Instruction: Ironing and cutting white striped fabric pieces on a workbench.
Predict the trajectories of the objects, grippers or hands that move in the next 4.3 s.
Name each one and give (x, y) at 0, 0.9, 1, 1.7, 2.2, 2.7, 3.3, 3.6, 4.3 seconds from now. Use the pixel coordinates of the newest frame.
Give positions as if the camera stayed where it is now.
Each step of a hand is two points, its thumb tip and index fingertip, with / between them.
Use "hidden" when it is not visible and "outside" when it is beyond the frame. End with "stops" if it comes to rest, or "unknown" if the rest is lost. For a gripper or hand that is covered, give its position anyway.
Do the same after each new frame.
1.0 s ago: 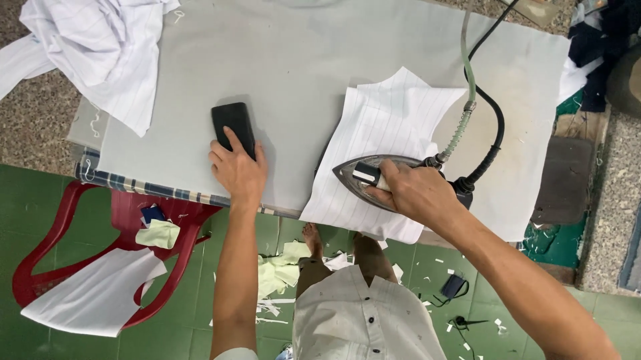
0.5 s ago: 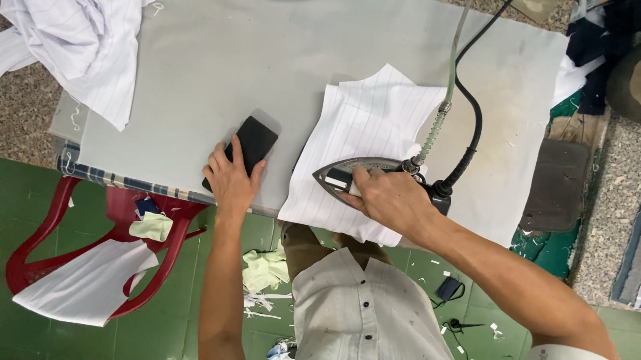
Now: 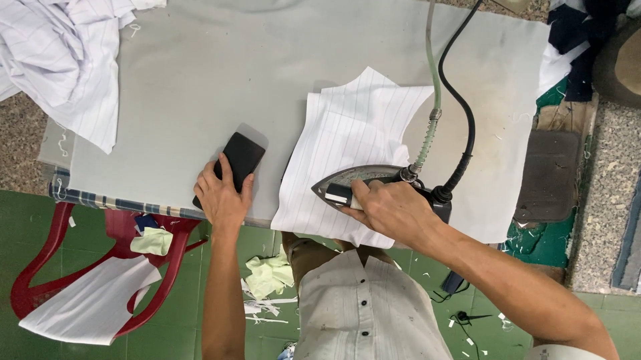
steam iron: (381, 195) (435, 219) (450, 225) (483, 192) (484, 189) (482, 175) stops
black rectangular pressing block: (230, 169) (279, 169) (312, 182) (351, 191) (233, 160) (211, 150) stops
white striped shirt panel with pocket: (349, 156) (349, 156) (349, 156) (349, 156) (349, 156) (349, 166) (355, 178) (355, 171) (354, 166)
left hand: (252, 174)/(223, 154) (295, 192)/(284, 154) (325, 206)/(327, 169) (362, 216)/(371, 187) (251, 178)/(243, 147) (286, 200)/(272, 179) (283, 229)/(276, 202) (284, 206)/(279, 188) (308, 106)/(304, 85)
right hand: (350, 212)/(364, 196) (418, 222)/(435, 208) (446, 213)/(463, 202) (491, 215)/(512, 196) (493, 211)/(514, 193) (392, 221)/(408, 213) (405, 256)/(413, 247) (398, 237)/(416, 226) (358, 190)/(378, 169)

